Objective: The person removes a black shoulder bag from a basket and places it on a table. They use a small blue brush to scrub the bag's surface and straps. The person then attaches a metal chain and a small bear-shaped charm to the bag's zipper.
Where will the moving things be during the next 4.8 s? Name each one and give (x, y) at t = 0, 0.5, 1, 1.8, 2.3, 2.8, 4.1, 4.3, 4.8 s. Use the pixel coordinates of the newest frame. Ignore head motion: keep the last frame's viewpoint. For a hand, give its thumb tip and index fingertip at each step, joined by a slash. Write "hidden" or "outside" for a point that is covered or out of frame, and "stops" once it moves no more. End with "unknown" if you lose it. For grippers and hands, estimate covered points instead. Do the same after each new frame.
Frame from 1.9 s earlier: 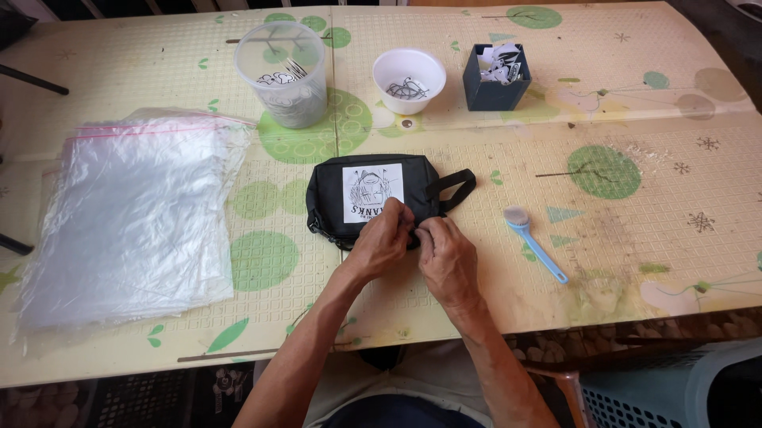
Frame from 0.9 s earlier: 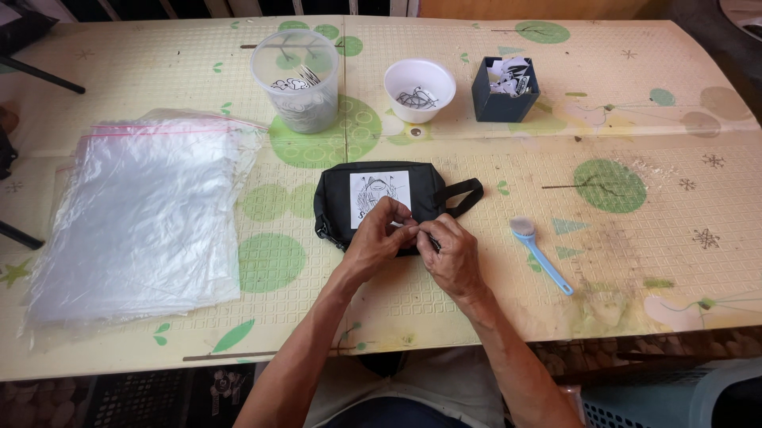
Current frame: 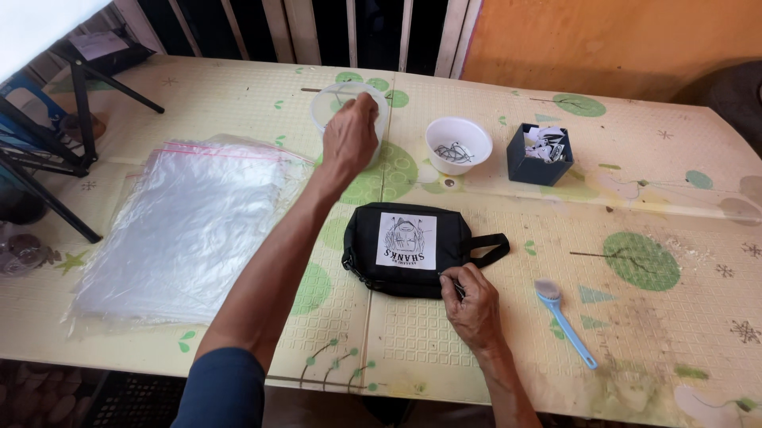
black and white bear-shaped charm: hidden hidden hidden hidden (367, 109) (365, 94) (436, 269) (439, 271) (437, 261)
left hand: (369, 115)/(373, 117) (359, 121)/(366, 121) (348, 110)/(365, 104) (345, 107)/(362, 107) (337, 92)/(358, 91) (337, 87)/(347, 80) (433, 260)/(433, 258) (451, 286)/(441, 267) (436, 266)/(441, 265)

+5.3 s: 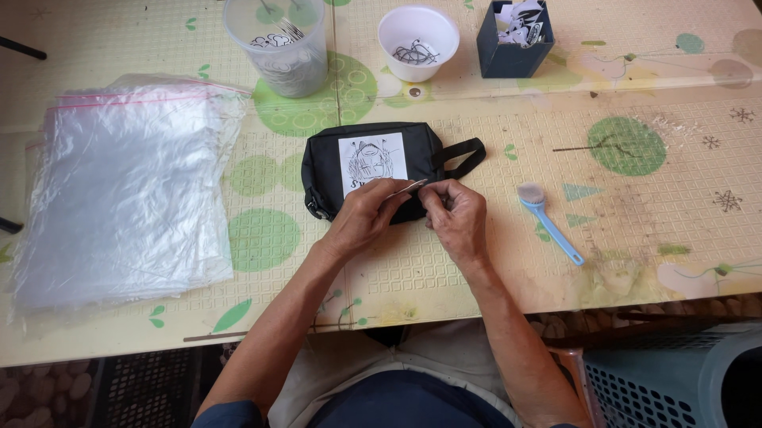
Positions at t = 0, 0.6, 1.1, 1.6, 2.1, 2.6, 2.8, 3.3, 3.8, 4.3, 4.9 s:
black and white bear-shaped charm: (408, 188) (415, 190) (418, 190) (419, 190) (411, 198) (411, 197) (414, 198) (416, 184) (410, 174) (416, 173) (417, 173)
left hand: (405, 193)/(412, 190) (406, 198)/(414, 192) (405, 197)/(417, 190) (407, 198)/(419, 189) (418, 215)/(413, 202) (411, 191)/(414, 169) (415, 188)/(415, 180) (421, 197)/(421, 176) (407, 204)/(400, 155) (412, 204)/(425, 188) (418, 191)/(421, 187)
right hand: (424, 189)/(421, 192) (425, 190)/(421, 194) (425, 190)/(420, 195) (425, 188)/(421, 193) (424, 191)/(420, 192) (423, 192)/(418, 193) (423, 192)/(417, 194) (423, 195)/(417, 196) (426, 194)/(422, 197) (424, 193)/(425, 190) (427, 211)/(424, 196)

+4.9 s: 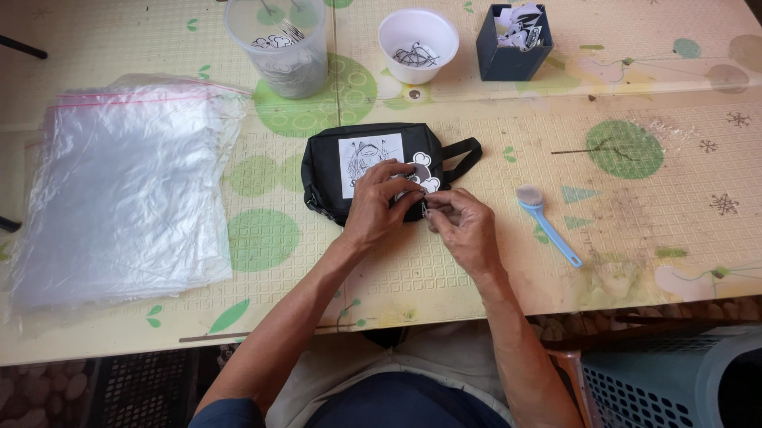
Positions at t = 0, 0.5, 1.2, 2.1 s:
right hand: (427, 212)/(424, 198) (427, 207)/(418, 207) (421, 203)/(414, 212) (418, 205)/(413, 215)

